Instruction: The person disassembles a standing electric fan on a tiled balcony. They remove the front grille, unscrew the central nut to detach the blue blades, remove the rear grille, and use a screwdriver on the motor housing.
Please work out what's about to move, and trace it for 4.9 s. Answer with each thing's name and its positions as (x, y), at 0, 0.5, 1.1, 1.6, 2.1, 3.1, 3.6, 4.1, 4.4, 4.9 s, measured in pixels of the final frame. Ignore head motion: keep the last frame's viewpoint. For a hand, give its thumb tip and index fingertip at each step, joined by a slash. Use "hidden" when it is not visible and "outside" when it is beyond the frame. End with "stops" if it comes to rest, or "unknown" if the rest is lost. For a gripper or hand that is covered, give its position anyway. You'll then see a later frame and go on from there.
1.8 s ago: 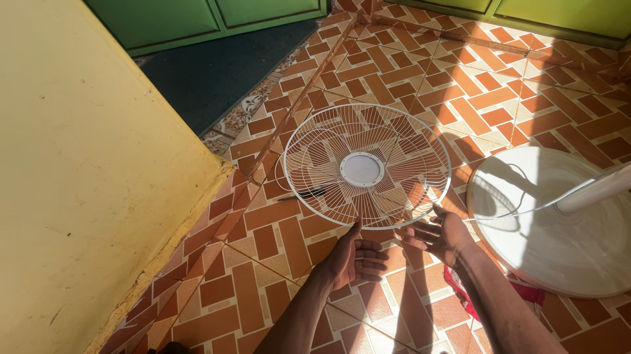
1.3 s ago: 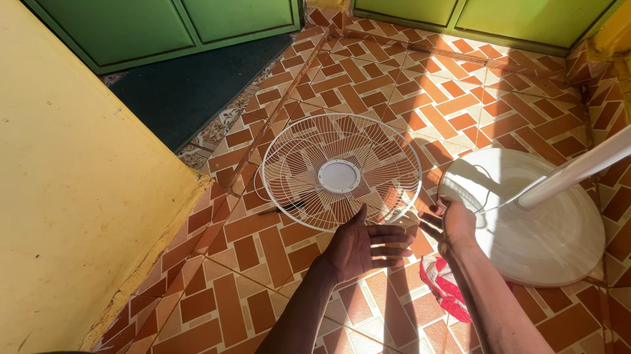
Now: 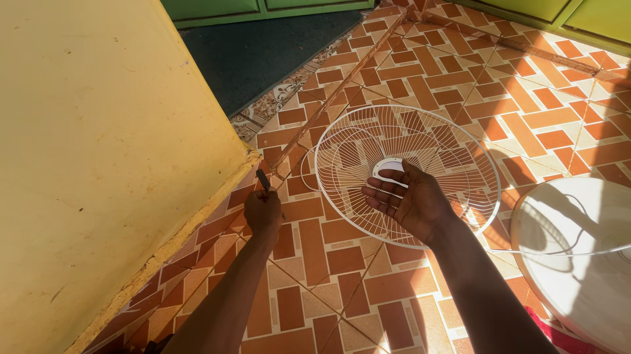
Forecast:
black-handled screwdriver: (264, 184) (428, 150) outside outside outside outside outside hidden hidden hidden
left hand: (274, 189)/(272, 198) (420, 157)/(422, 162) outside outside outside outside outside outside unknown
right hand: (406, 161)/(383, 172) (428, 173)/(411, 180) outside outside outside outside outside unknown

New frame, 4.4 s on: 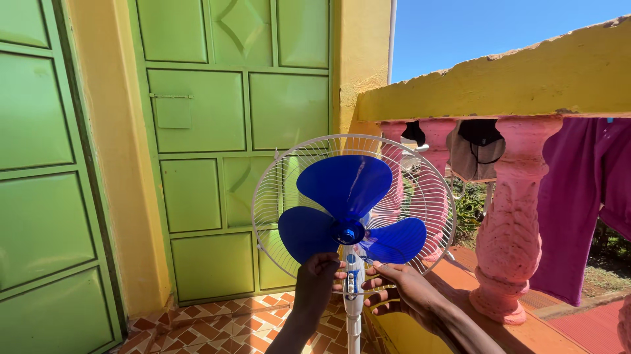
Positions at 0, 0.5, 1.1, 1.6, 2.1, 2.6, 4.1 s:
round blue blade nut: (348, 234) (348, 234) (364, 237) (353, 242) (352, 239) (352, 237) (360, 238)
blue three-blade fan propeller: (348, 228) (350, 232) (362, 231) (351, 237) (349, 234) (349, 233) (356, 233)
left hand: (336, 261)/(338, 256) (334, 245)/(334, 215) (354, 242)/(347, 231) (339, 243)/(332, 234) (334, 247)/(332, 244) (335, 245)/(332, 253) (343, 248)/(334, 232)
right hand: (377, 263)/(369, 277) (364, 239)/(361, 252) (357, 241)/(364, 265) (354, 236)/(355, 264) (351, 231)/(343, 258) (350, 231)/(355, 260) (352, 245)/(369, 249)

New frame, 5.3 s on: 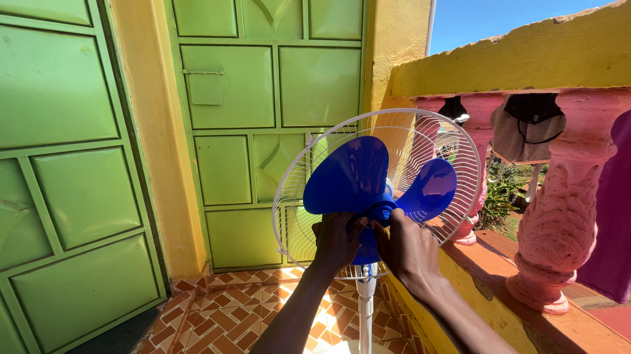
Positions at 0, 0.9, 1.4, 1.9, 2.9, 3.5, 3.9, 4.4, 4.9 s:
round blue blade nut: (385, 213) (382, 217) (381, 218) (382, 218) (385, 223) (385, 224) (384, 224) stops
right hand: (375, 227)/(394, 229) (372, 226)/(392, 235) (387, 215)/(387, 242) (390, 218)/(386, 235) (389, 248)/(404, 211) (380, 244)/(405, 229) (390, 214)/(383, 243) (381, 217)/(387, 247) (379, 223)/(377, 249)

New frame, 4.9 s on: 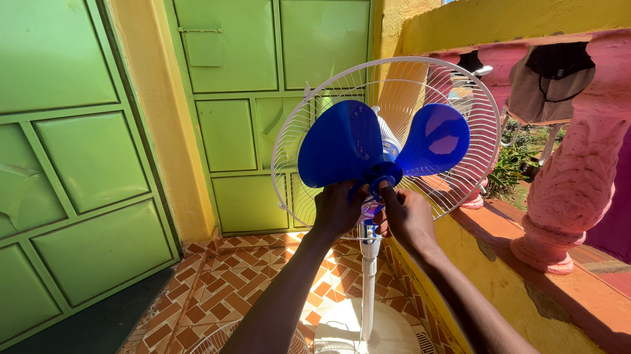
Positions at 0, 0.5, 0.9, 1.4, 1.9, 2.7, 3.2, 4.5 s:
round blue blade nut: (384, 183) (375, 219) (317, 314) outside outside outside outside hidden
left hand: (367, 189)/(361, 178) (350, 208)/(338, 192) (297, 299)/(308, 298) outside outside outside (287, 315)/(300, 313) (340, 177)/(299, 148)
right hand: (383, 184)/(381, 211) (378, 220)/(370, 216) (338, 288)/(326, 291) outside outside outside (314, 290)/(309, 292) (411, 222)/(435, 205)

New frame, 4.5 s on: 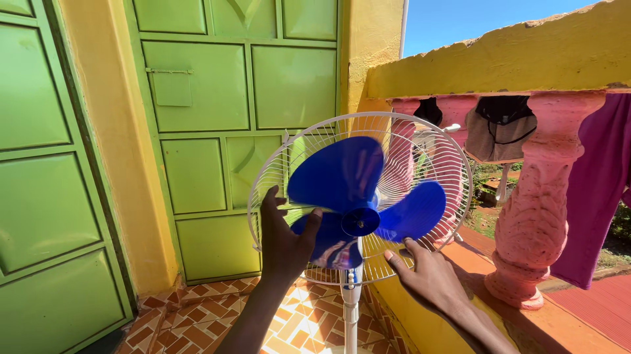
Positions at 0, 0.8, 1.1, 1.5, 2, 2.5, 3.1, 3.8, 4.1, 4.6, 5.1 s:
blue three-blade fan propeller: (360, 221) (360, 221) (358, 223) (362, 223) (364, 223) (367, 223) (368, 226) (366, 229) (366, 233) (362, 237) (361, 239)
left hand: (319, 212)/(278, 184) (356, 231)/(339, 206) (350, 232)/(338, 208) (349, 232)/(341, 208) (348, 236)/(341, 213) (363, 233)/(342, 209) (362, 235)/(347, 209) (363, 235)/(342, 213) (357, 244)/(351, 214) (355, 253)/(348, 221) (365, 261)/(354, 222)
right hand: (386, 251)/(406, 233) (366, 231)/(378, 201) (365, 232)/(376, 204) (371, 233)/(380, 216) (364, 233)/(386, 231) (374, 229)/(378, 213) (371, 235)/(381, 215) (370, 238)/(381, 228) (372, 245)/(386, 223) (371, 249)/(388, 227) (368, 254)/(382, 230)

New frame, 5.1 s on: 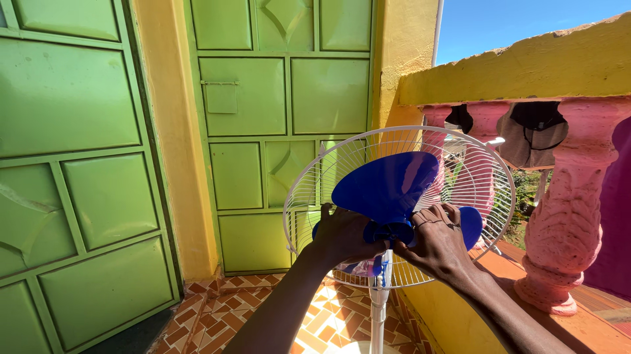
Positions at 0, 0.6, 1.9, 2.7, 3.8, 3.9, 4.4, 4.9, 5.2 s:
blue three-blade fan propeller: (388, 232) (394, 244) (389, 337) outside outside outside outside hidden hidden
left hand: (391, 250)/(382, 215) (395, 258)/(386, 217) (353, 344)/(364, 342) outside outside outside outside (318, 349)/(330, 350) (331, 267)/(341, 270)
right hand: (395, 245)/(409, 225) (400, 257)/(416, 232) outside/(431, 320) outside outside outside outside (334, 303)/(327, 305) (372, 241)/(362, 251)

